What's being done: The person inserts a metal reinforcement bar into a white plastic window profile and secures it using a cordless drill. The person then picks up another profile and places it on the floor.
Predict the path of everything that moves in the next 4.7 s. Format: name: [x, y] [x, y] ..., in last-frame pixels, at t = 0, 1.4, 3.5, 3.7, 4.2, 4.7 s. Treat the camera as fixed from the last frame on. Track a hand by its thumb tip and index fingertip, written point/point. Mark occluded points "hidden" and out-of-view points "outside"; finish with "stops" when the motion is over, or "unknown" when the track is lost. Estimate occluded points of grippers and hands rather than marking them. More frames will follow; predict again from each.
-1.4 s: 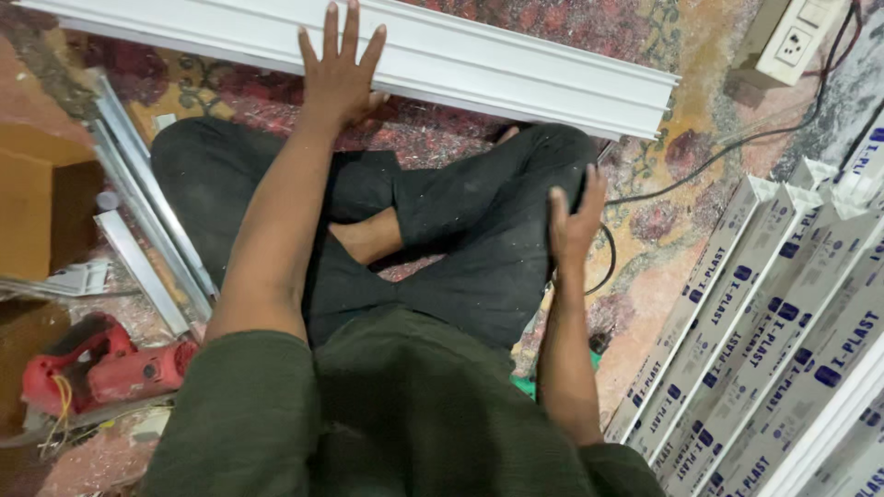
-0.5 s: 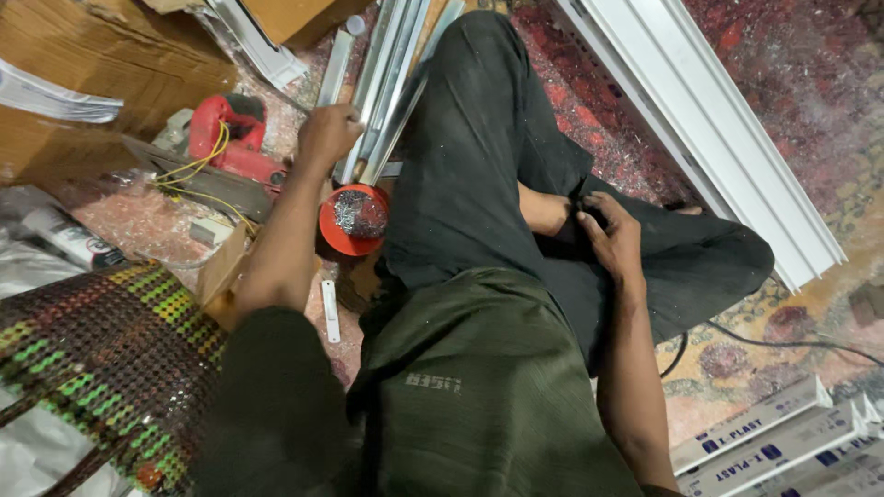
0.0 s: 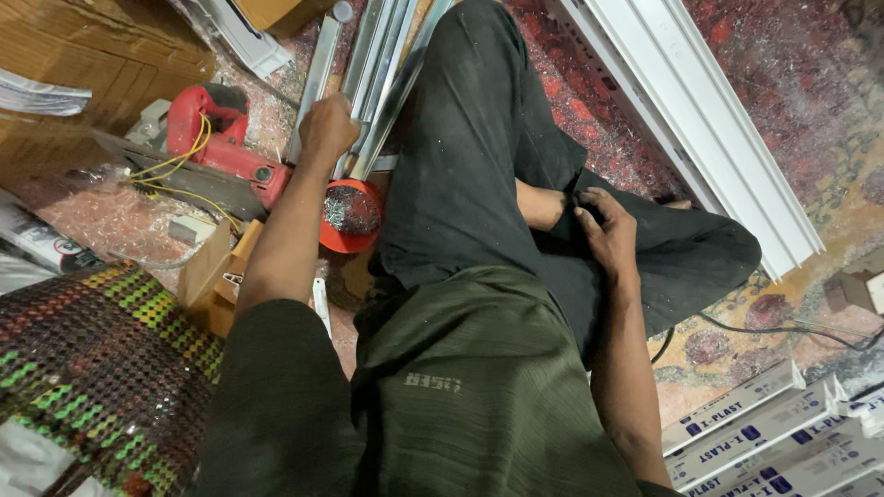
metal reinforcement bar: [356, 76] [721, 93] [700, 100] [703, 99] [717, 107] [708, 119]
left hand: [349, 119]/[346, 112] [699, 145]/[708, 122] [660, 157]/[706, 104] [657, 158]/[701, 102] [662, 155]/[720, 107] [668, 175]/[705, 128]
right hand: [580, 212]/[586, 195] [744, 165]/[755, 140] [768, 193]/[760, 201] [762, 192]/[759, 196] [772, 196]/[774, 199] [795, 251]/[794, 256]

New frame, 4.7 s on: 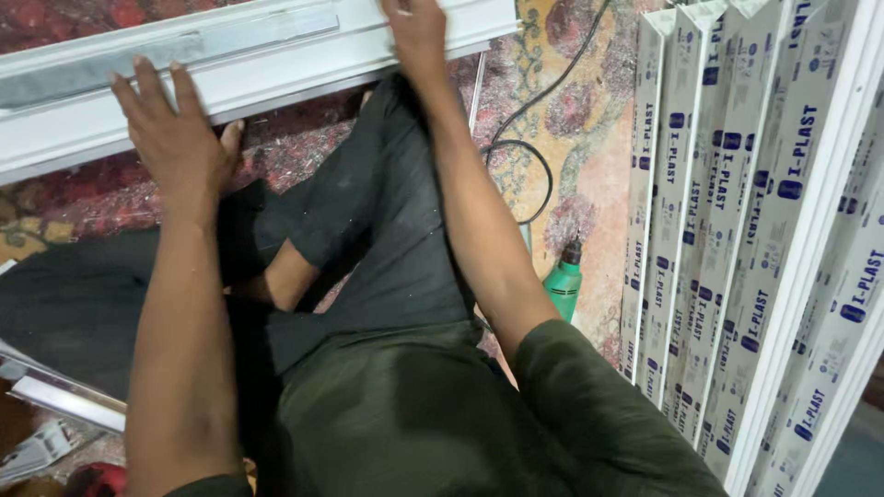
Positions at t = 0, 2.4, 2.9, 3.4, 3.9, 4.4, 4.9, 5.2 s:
metal reinforcement bar: [166, 55] hidden [62, 93] [6, 240] outside stops
long thin metal rod: [475, 104] [610, 92] [598, 76] [589, 31] [572, 40] [566, 43] [570, 31] [561, 32]
right hand: outside [416, 36]/[396, 24] [414, 41]/[387, 27] [405, 24]/[383, 14] [407, 29]/[373, 17] [396, 29]/[363, 17] stops

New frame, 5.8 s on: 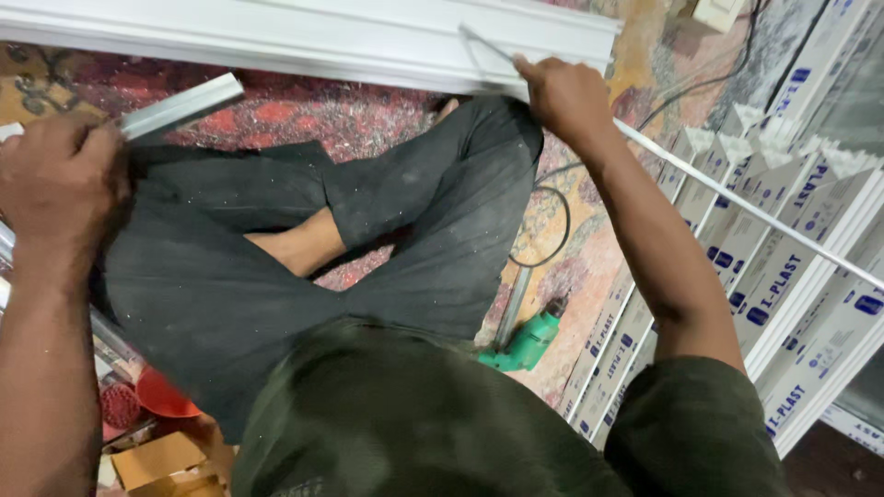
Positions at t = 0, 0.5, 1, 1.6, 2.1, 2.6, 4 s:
white plastic window profile: [262, 25] [262, 25] [262, 25] [262, 25] [262, 25] [262, 25] [257, 134]
metal reinforcement bar: [83, 144] [78, 142] [86, 141] [149, 117] [350, 120] [643, 105] [649, 353]
long thin metal rod: [704, 177] [706, 179] [707, 200] [528, 307] [531, 351] stops
left hand: [99, 158]/[103, 155] [98, 160]/[101, 161] [104, 150]/[102, 153] [177, 124]/[172, 114] [430, 145]/[441, 112] [533, 105]/[551, 52] [306, 202]/[366, 120]
right hand: [539, 72]/[517, 51] [537, 70]/[517, 50] [537, 73]/[516, 51] [548, 262]/[557, 244] [562, 231]/[617, 215] [608, 170]/[629, 144] [632, 360]/[653, 339]

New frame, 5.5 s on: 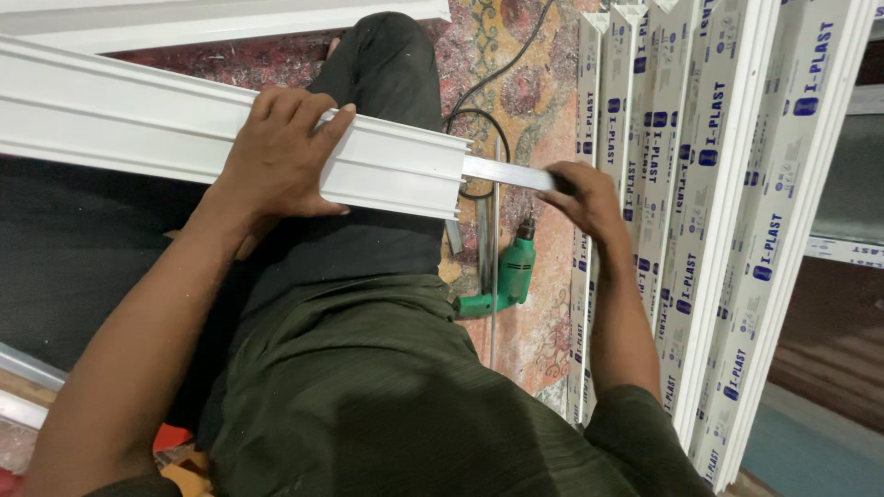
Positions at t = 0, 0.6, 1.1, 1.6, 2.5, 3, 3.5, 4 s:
metal reinforcement bar: [508, 173] [484, 169] [480, 168] [478, 167] [476, 167] hidden hidden hidden
right hand: [538, 195]/[545, 173] [529, 178]/[532, 167] [501, 174]/[499, 175] [491, 178]/[490, 176] [485, 178]/[482, 178] [478, 183]/[472, 177] [466, 188]/[462, 172] [459, 190]/[454, 169]

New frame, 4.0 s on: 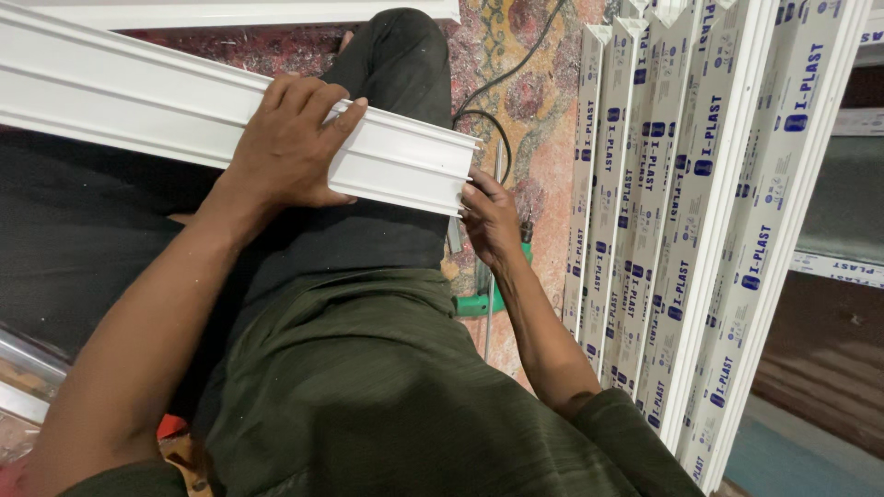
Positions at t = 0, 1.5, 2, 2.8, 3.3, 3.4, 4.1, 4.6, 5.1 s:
white plastic window profile: [173, 104] [162, 102] [158, 97] [145, 99] [163, 108] [171, 104] [244, 104] [204, 101] [185, 117]
long thin metal rod: [490, 293] [490, 293] [490, 293] [490, 293] [490, 293] [490, 293] [506, 226] [525, 173] [487, 182]
left hand: [351, 196]/[361, 104] [353, 198]/[358, 105] [343, 197]/[352, 104] [347, 198]/[353, 103] [346, 203]/[354, 106] [344, 201]/[355, 105] [365, 199]/[361, 152] [405, 201]/[412, 173] [401, 191]/[371, 130]
right hand: [464, 187]/[460, 167] [462, 173]/[459, 167] [462, 174]/[449, 166] [456, 170]/[449, 163] [451, 171]/[440, 157] [451, 174]/[441, 158] [498, 234]/[503, 224] [516, 180]/[516, 168] [469, 169]/[467, 155]

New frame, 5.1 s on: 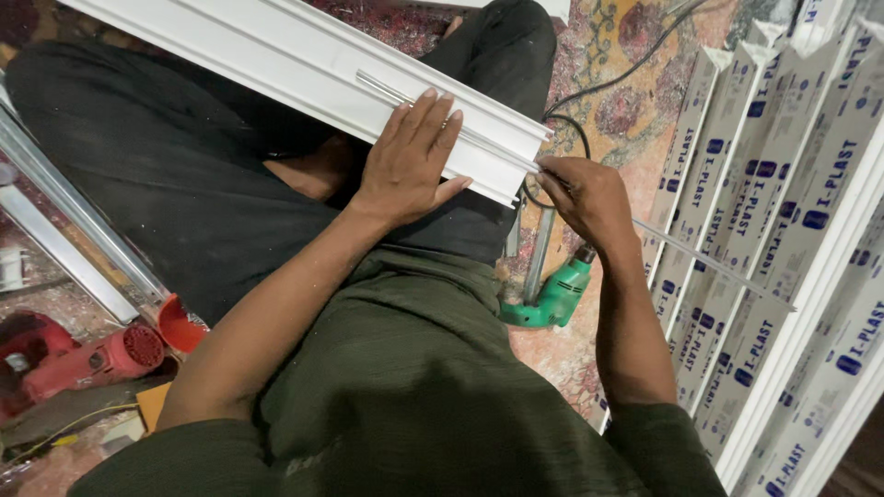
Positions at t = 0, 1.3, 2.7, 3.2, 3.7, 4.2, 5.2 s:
white plastic window profile: [283, 52] [275, 52] [272, 55] [270, 53] [270, 52] [257, 57] [297, 62]
long thin metal rod: [573, 186] [533, 169] [534, 167] [535, 165] [539, 162] [594, 183] [672, 270]
left hand: [465, 181]/[455, 111] [467, 182]/[441, 100] [466, 183]/[441, 103] [469, 188]/[443, 105] [468, 189]/[445, 110] [435, 190]/[428, 81] [457, 201]/[497, 115]
right hand: [541, 176]/[543, 162] [530, 161]/[532, 157] [524, 161]/[528, 162] [527, 162]/[530, 163] [529, 159]/[533, 159] [600, 184]/[594, 182] [685, 278]/[679, 274]

